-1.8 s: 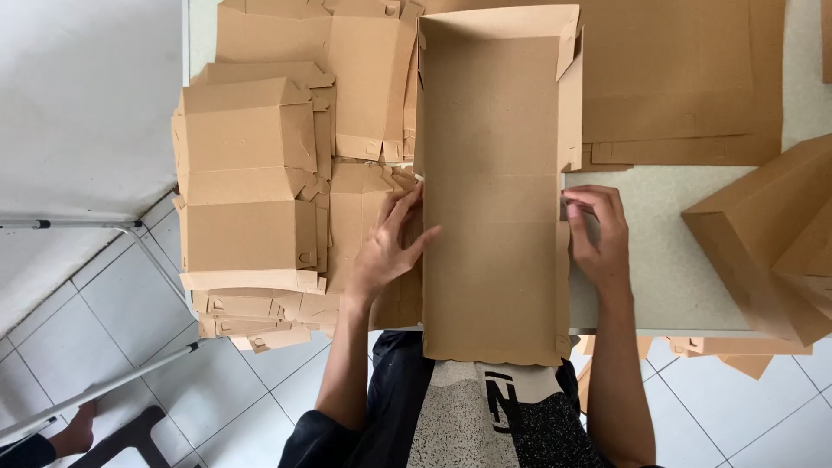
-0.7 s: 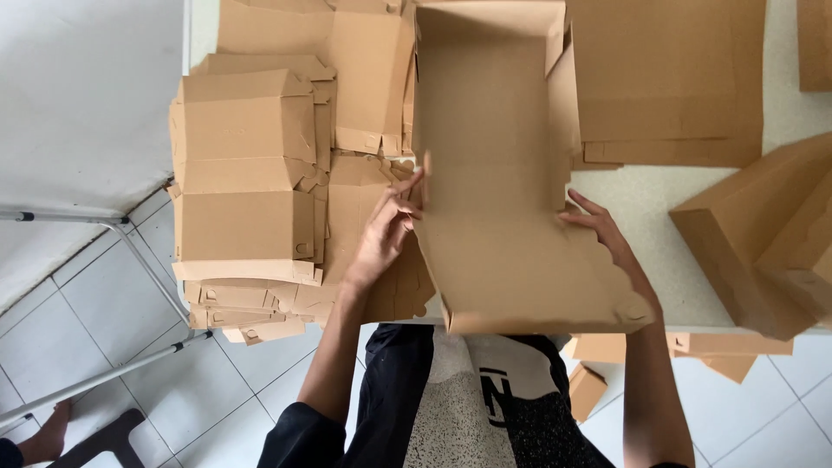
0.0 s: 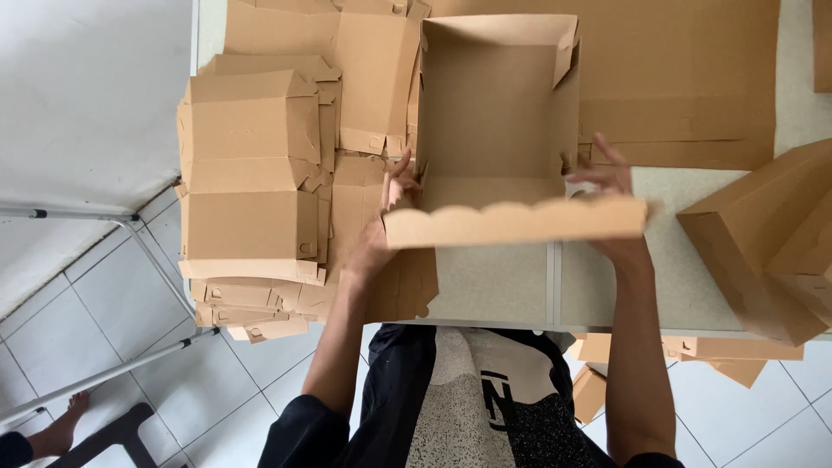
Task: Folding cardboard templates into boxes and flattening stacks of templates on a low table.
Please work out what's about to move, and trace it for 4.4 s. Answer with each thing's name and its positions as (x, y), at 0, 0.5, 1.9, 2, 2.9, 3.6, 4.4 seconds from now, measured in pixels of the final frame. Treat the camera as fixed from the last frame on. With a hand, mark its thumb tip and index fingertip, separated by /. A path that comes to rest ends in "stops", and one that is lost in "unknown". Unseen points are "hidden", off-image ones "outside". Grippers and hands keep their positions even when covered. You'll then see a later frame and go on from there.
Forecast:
brown cardboard box with scalloped lid: (499, 143) (500, 174) (499, 208) (499, 209) (505, 230) (501, 237) (505, 241)
left hand: (436, 221)/(425, 188) (411, 194)/(427, 187) (429, 163)/(429, 140) (424, 161)/(427, 140) (432, 163)/(439, 156) (449, 198)/(425, 157) (451, 205)/(429, 165)
right hand: (559, 218)/(569, 180) (570, 208)/(555, 186) (553, 163)/(572, 123) (553, 162)/(570, 124) (560, 168)/(566, 144) (560, 187)/(586, 143) (566, 192)/(581, 156)

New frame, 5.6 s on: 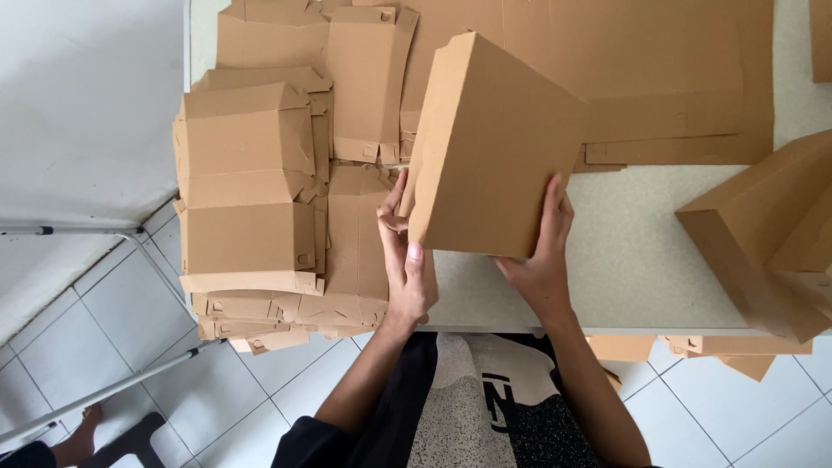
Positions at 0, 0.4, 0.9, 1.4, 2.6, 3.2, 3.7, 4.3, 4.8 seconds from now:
brown cardboard box with scalloped lid: (491, 156) (539, 142) (529, 129) (544, 134) (533, 153) (534, 150) (537, 153) (538, 153) (547, 150)
left hand: (414, 243)/(414, 229) (415, 230)/(412, 226) (486, 270)/(478, 235) (538, 219)/(543, 215) (557, 211)/(569, 223) (571, 206)/(579, 191) (571, 216)/(572, 206) (575, 223)/(576, 217) (577, 222)/(580, 218)
right hand: (474, 245)/(554, 171) (565, 234)/(566, 221) (666, 151)/(622, 114) (613, 186)/(589, 154) (563, 224)/(582, 226) (587, 217)/(598, 215) (592, 213)/(592, 224) (595, 214)/(597, 230) (596, 213)/(598, 232)

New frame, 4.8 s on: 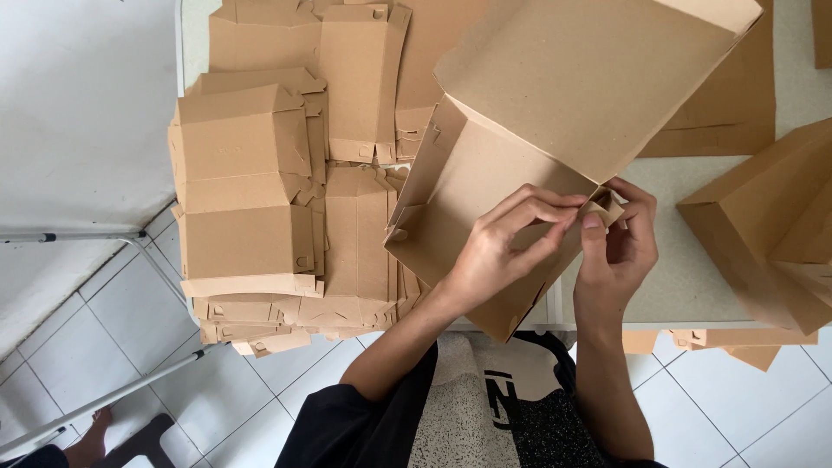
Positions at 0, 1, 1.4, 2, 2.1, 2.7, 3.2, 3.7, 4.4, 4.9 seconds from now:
brown cardboard box with scalloped lid: (536, 149) (527, 156) (524, 157) (521, 159) (516, 159) (528, 161) (536, 162) (534, 172) (511, 177) (494, 140)
left hand: (568, 222)/(570, 219) (563, 228)/(563, 231) (566, 230)/(564, 231) (560, 226)/(559, 213) (556, 223)/(554, 208) (571, 247)/(571, 218) (576, 242)/(584, 212) (570, 249)/(583, 221) (415, 226)/(436, 209) (447, 209)/(456, 210)
right hand: (588, 212)/(591, 231) (588, 214)/(592, 235) (588, 210)/(593, 233) (612, 229)/(594, 232) (602, 226)/(603, 222) (594, 208)/(606, 197) (593, 211)/(595, 199) (597, 211)/(604, 181) (595, 201)/(577, 155) (733, 189)/(665, 161)

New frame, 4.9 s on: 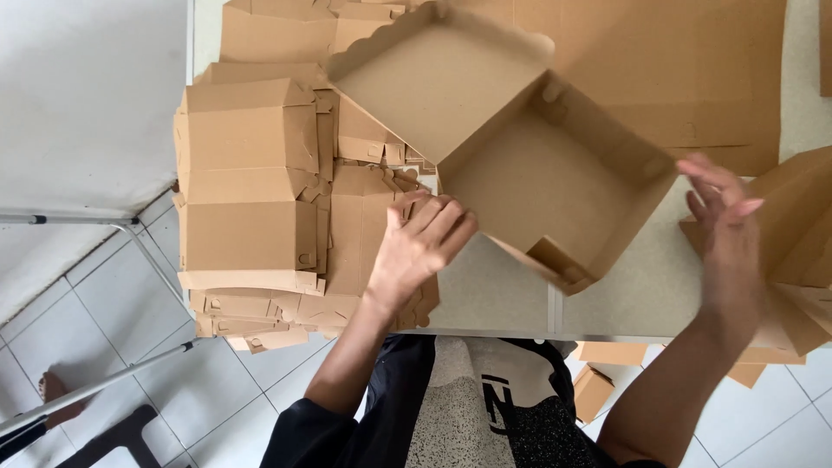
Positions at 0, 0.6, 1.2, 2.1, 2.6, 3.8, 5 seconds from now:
brown cardboard box with scalloped lid: (507, 143) (500, 155) (506, 151) (508, 166) (491, 187) (501, 183) (497, 181)
left hand: (456, 211)/(466, 212) (540, 224)/(545, 232) (510, 220)/(508, 217) (518, 242)/(519, 235) (540, 247)/(542, 240) (553, 228)/(548, 217) (533, 219)/(531, 208)
right hand: (749, 203)/(678, 171) (562, 229)/(584, 199) (561, 224)/(576, 186) (561, 242)/(564, 242) (560, 229)/(562, 235) (571, 212)/(572, 222) (533, 235)/(560, 201)

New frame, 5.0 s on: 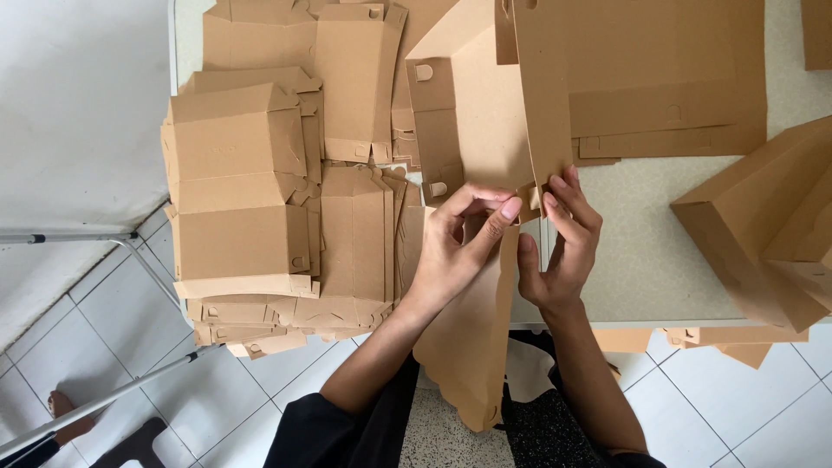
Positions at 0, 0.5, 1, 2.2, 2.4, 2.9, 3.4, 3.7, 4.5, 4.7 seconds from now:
brown cardboard box with scalloped lid: (484, 175) (484, 175) (469, 180) (463, 193) (467, 192) (494, 197) (497, 208) (495, 208) stops
left hand: (521, 212)/(519, 201) (525, 227)/(524, 225) (541, 214)/(540, 195) (533, 234)/(533, 220) (536, 232)/(537, 222) (590, 201)/(577, 222) (580, 205)/(576, 227) (582, 202)/(578, 220) (426, 197)/(428, 183) (436, 209)/(408, 216)
right hand: (522, 228)/(548, 193) (528, 223)/(539, 201) (542, 221)/(541, 217) (559, 230)/(545, 232) (562, 231)/(555, 229) (594, 223)/(578, 229) (598, 213)/(575, 226) (595, 167)/(579, 207) (580, 107)/(598, 140) (575, 100)/(592, 137)

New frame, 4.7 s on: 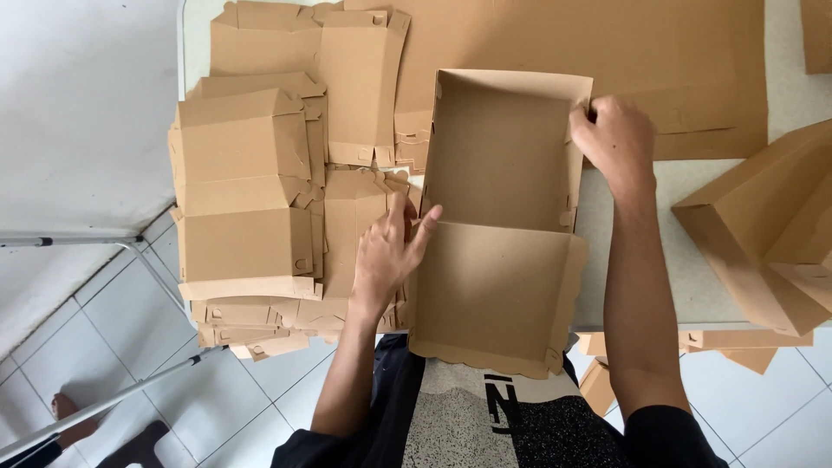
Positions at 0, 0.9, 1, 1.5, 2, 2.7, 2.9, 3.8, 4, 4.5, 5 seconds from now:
brown cardboard box with scalloped lid: (499, 218) (483, 206) (483, 206) (485, 215) (485, 214) (487, 238) (496, 214) (491, 232) (494, 235) (490, 240) (496, 217)
left hand: (441, 212)/(414, 219) (381, 234)/(395, 213) (389, 250)/(410, 227) (423, 281)/(410, 254) (409, 229)/(391, 198) (400, 283)/(404, 258) (404, 274)/(399, 279) (430, 173)/(426, 144) (430, 173)/(428, 144) (427, 233)/(439, 199) (434, 251)/(397, 195)
right hand: (580, 105)/(597, 142) (587, 220)/(597, 196) (563, 255)/(568, 230) (555, 258)/(553, 245) (584, 234)/(566, 188) (567, 272)/(562, 266) (564, 270)/(562, 269) (546, 171)/(540, 163) (539, 176)/(539, 166) (579, 206)/(596, 183) (550, 251)/(572, 220)

